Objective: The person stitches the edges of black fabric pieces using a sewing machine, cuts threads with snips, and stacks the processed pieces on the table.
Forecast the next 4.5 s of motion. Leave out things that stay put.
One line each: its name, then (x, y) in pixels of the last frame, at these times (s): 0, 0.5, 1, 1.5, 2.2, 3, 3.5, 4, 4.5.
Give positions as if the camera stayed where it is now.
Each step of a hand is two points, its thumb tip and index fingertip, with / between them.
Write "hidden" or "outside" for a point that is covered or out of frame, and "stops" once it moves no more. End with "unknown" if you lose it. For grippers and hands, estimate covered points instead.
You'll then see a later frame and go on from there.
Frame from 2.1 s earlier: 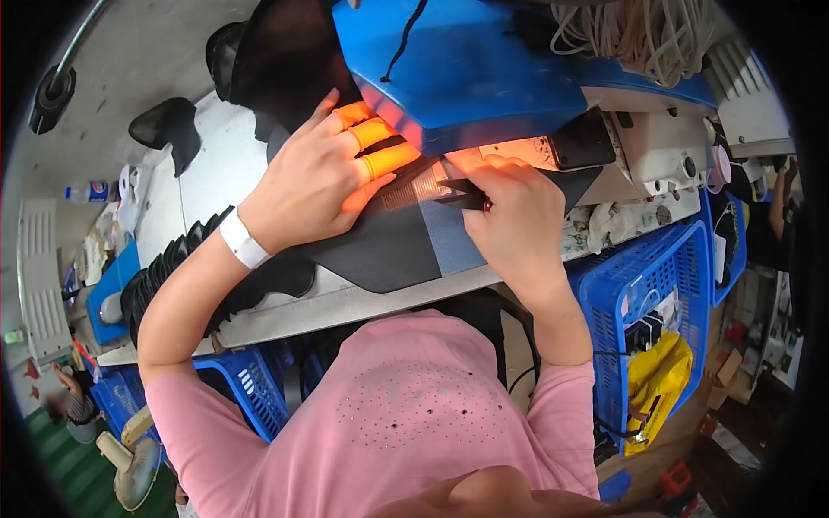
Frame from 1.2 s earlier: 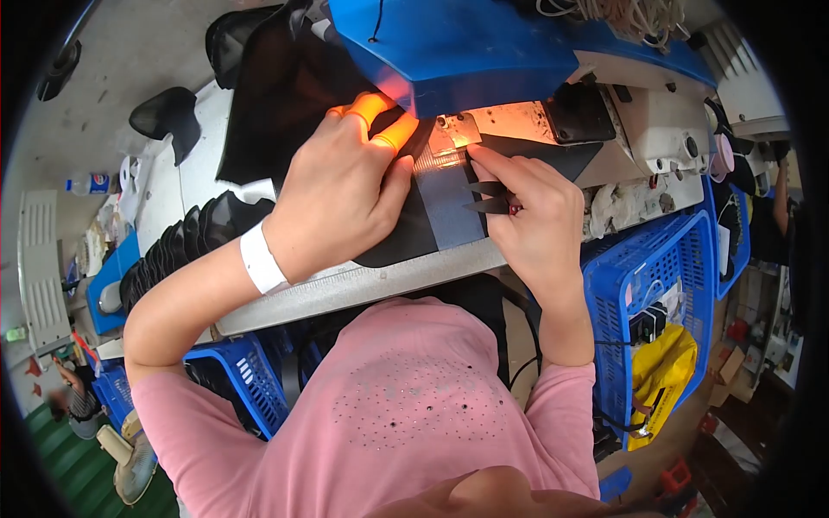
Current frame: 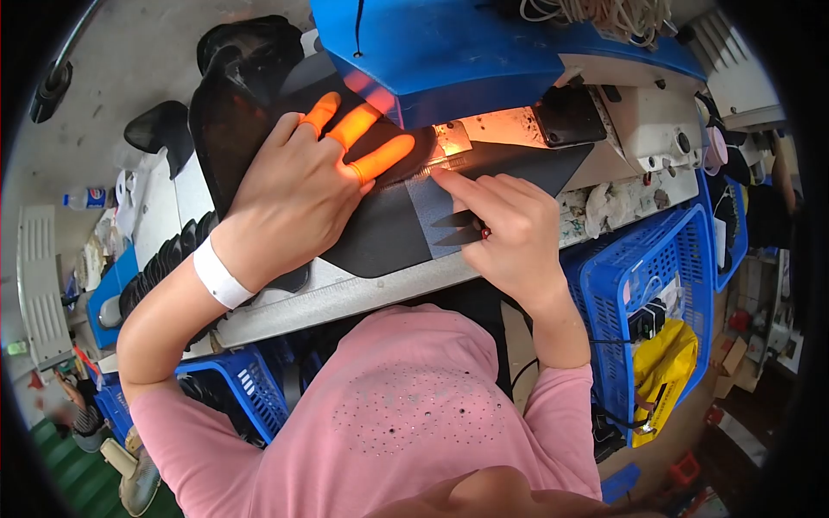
black thread snips: (468, 228) (469, 227) (470, 225) (448, 167) (444, 154) (445, 154) (447, 156) (491, 181) (460, 193)
black fabric piece: (278, 149) (275, 184) (298, 189) (275, 194) (248, 230) (251, 262) stops
black fabric piece: hidden hidden hidden hidden (237, 73) (237, 73) (240, 82) (265, 140) (278, 137)
left hand: (358, 182)/(397, 143) (373, 176)/(387, 139) (392, 165)/(377, 151) (373, 178)/(342, 174) (323, 269)/(319, 218) (282, 145)/(273, 111) (263, 119)/(259, 120) (388, 218)/(390, 192) (381, 220)/(401, 167)
right hand: (472, 225)/(441, 175) (473, 226)/(445, 180) (473, 225)/(444, 180) (459, 194)/(460, 152) (439, 167)/(445, 135) (441, 169)/(451, 143) (443, 169)/(453, 143) (486, 187)/(474, 161) (462, 203)/(441, 168)

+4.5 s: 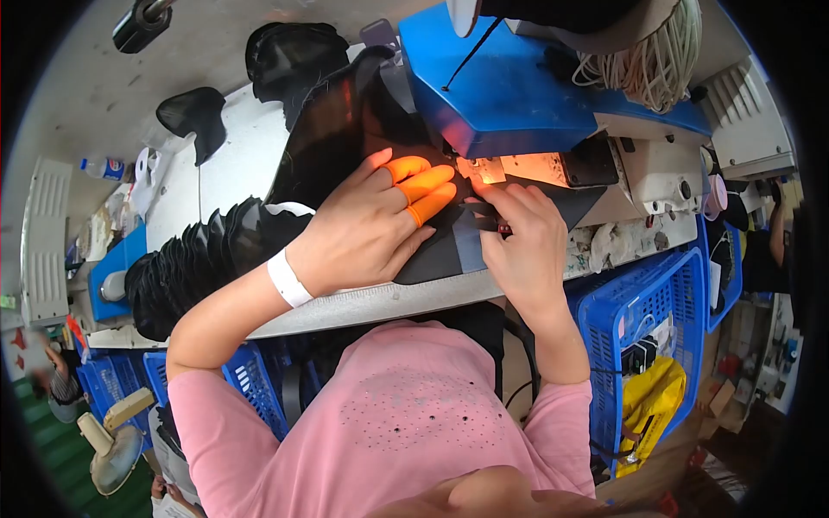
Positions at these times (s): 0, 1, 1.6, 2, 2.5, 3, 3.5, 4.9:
black thread snips: (492, 219) (503, 218) (502, 220) (492, 251) (493, 240) (494, 250) (493, 249) (489, 189)
black fabric piece: (347, 142) (354, 80) (364, 98) (392, 162) (389, 153) (362, 146) (372, 187) (260, 254)
left hand: (421, 234)/(446, 189) (414, 175)/(430, 150) (420, 177)/(433, 153) (415, 206)/(436, 182) (398, 203)/(444, 176) (407, 187)/(440, 149) (431, 189)/(423, 170) (309, 275)/(316, 242)
right hand: (493, 228)/(479, 194) (506, 221)/(493, 185) (507, 225)/(495, 194) (499, 252)/(476, 212) (496, 245)/(479, 204) (502, 249)/(486, 215) (498, 248)/(484, 214) (481, 197)/(493, 176)

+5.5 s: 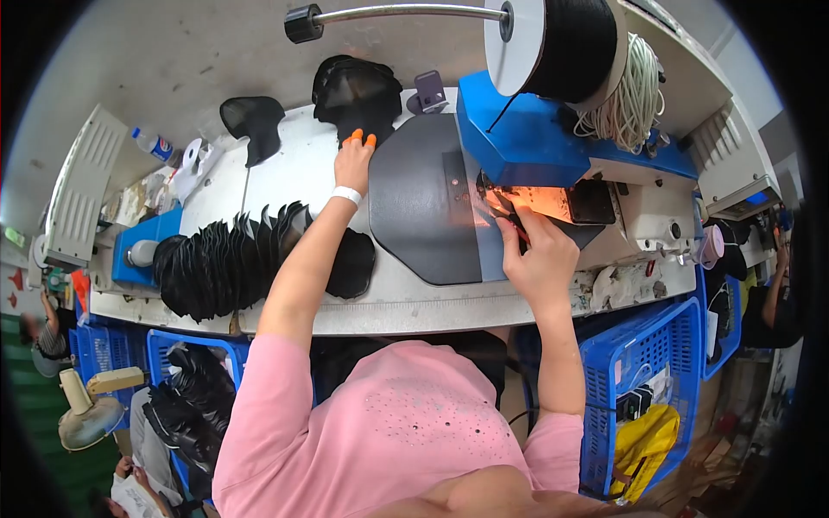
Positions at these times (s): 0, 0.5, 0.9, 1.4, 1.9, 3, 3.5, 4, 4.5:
black thread snips: (510, 215) (514, 222) (514, 223) (515, 226) (527, 235) (507, 222) (515, 247) (509, 275) (509, 262)
black fabric piece: (356, 96) (355, 114) (357, 109) (327, 134) (413, 162) (416, 133) (412, 136) (411, 188) (417, 181)
left hand: (368, 153)/(372, 143) (350, 135)/(341, 144) (346, 162)/(358, 150) (324, 130)/(322, 151) (456, 250)/(466, 213) (471, 213)/(474, 189) (454, 205)/(462, 186) (469, 221)/(459, 205) (431, 228)/(468, 215)
right hand: (503, 222)/(514, 208) (505, 227)/(517, 208) (504, 228)/(515, 207) (507, 231)/(519, 212) (522, 236)/(517, 221) (507, 225)/(503, 198) (518, 251)/(510, 225) (513, 275)/(497, 244) (515, 260)/(503, 227)

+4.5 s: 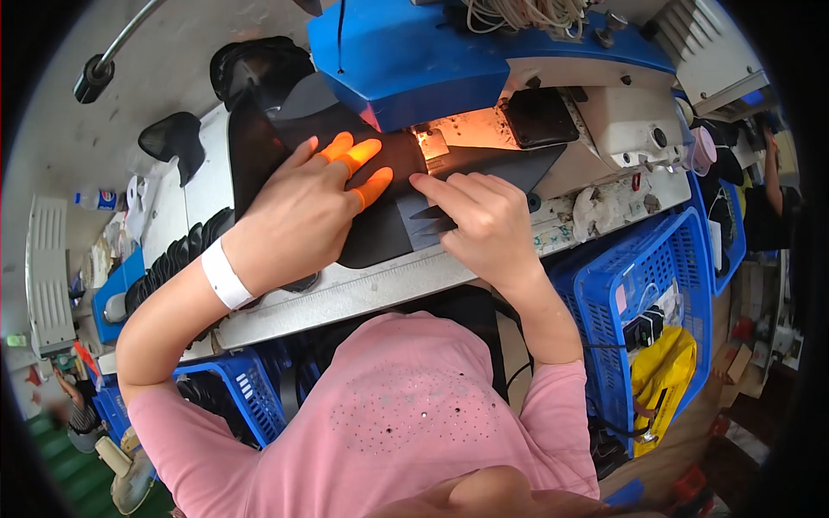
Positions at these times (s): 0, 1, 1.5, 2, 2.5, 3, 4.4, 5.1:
black thread snips: (442, 220) (447, 218) (450, 204) (415, 150) (426, 160) (430, 164) (435, 187) (435, 181)
black fabric piece: (291, 162) (293, 201) (272, 193) (240, 218) (247, 264) (238, 266) stops
black fabric piece: (261, 132) (261, 132) (261, 132) (261, 132) (261, 132) (269, 129) (275, 161) (268, 110)
left hand: (335, 206)/(378, 175) (381, 183)/(359, 198) (378, 172)/(348, 169) (376, 203)/(342, 175) (309, 288)/(302, 252) (321, 151)/(317, 141) (373, 209)/(389, 167) (355, 167)/(379, 139)
right hand: (452, 214)/(422, 179) (450, 218)/(425, 187) (450, 209)/(436, 175) (430, 167)/(432, 147) (424, 172)/(430, 145) (424, 169)/(431, 147) (446, 190)/(430, 161) (442, 182)/(428, 158)

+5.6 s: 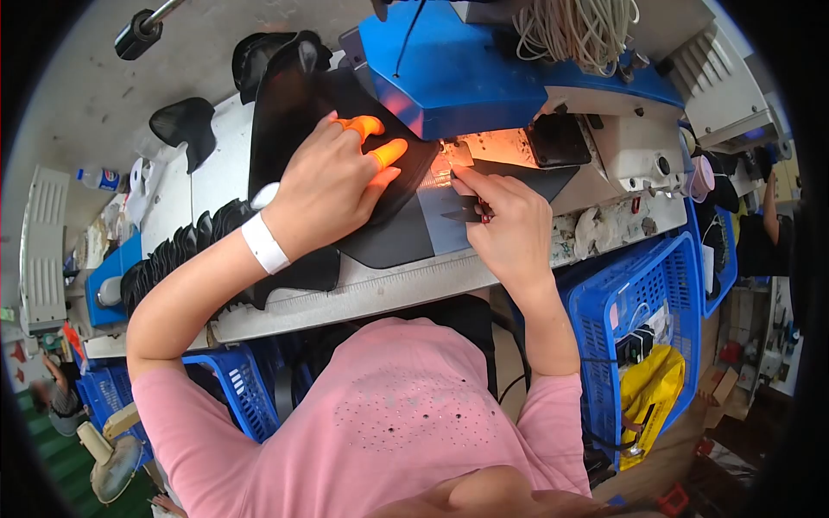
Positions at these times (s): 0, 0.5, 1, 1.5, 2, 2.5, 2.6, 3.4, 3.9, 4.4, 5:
black thread snips: (471, 211) (459, 240) (460, 232) (465, 234) (467, 230) (464, 191) (455, 182) (450, 224) (457, 217) (458, 208) (440, 204)
black fabric piece: (304, 123) (337, 168) (320, 140) (315, 170) (339, 194) (312, 183) (311, 186) (299, 204) (309, 200) (311, 196) (249, 198)
left hand: (384, 174)/(396, 146) (376, 214)/(404, 185) (369, 196)/(407, 159) (384, 186)/(391, 153) (409, 202)/(398, 206) (396, 186)/(366, 199) (395, 192)/(363, 203) (375, 246)/(384, 201) (364, 256)/(401, 227) (373, 257)/(401, 228) (274, 217)/(290, 205)
right hand: (477, 210)/(466, 189) (470, 236)/(440, 200) (469, 226)/(447, 191) (479, 230)/(450, 194) (468, 227)/(450, 197) (467, 210)/(475, 175) (462, 203)/(470, 172) (461, 220)/(423, 195) (456, 225)/(429, 207) (456, 215)/(430, 192) (411, 208)/(389, 172)

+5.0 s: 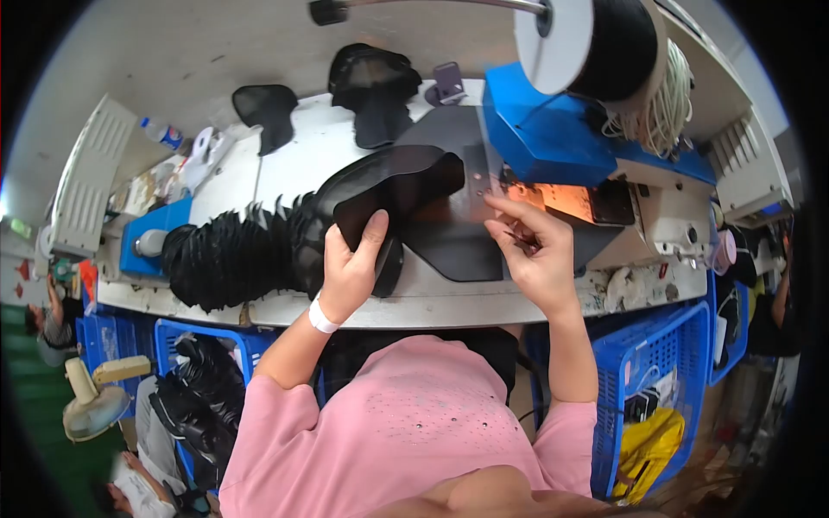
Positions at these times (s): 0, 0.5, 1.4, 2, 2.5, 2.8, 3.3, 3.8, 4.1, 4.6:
black thread snips: (521, 236) (502, 247) (500, 253) (500, 250) (546, 256) (544, 246) (527, 234) (520, 213) (531, 234) (533, 263)
black fabric piece: (382, 188) (316, 186) (295, 238) (319, 228) stops
black fabric piece: (377, 97) (377, 97) (377, 97) (376, 95) (330, 104) (436, 165) (445, 162) (438, 131) (438, 129) (440, 168)
left hand: (386, 211)/(397, 206) (300, 214)/(304, 190) (351, 243)/(322, 219) (390, 145)/(393, 135) (401, 147)/(399, 129) (498, 248)/(500, 228) (493, 240)/(503, 209) (493, 214)/(504, 188) (474, 211)/(485, 184) (489, 211)/(488, 188)
right hand: (495, 234)/(486, 200) (492, 251)/(472, 218) (481, 246)/(471, 228) (493, 254)/(471, 225) (527, 251)/(515, 224) (540, 252)/(530, 225) (532, 239)/(528, 213) (528, 220)/(528, 193) (538, 241)/(534, 216) (537, 260)/(526, 232)

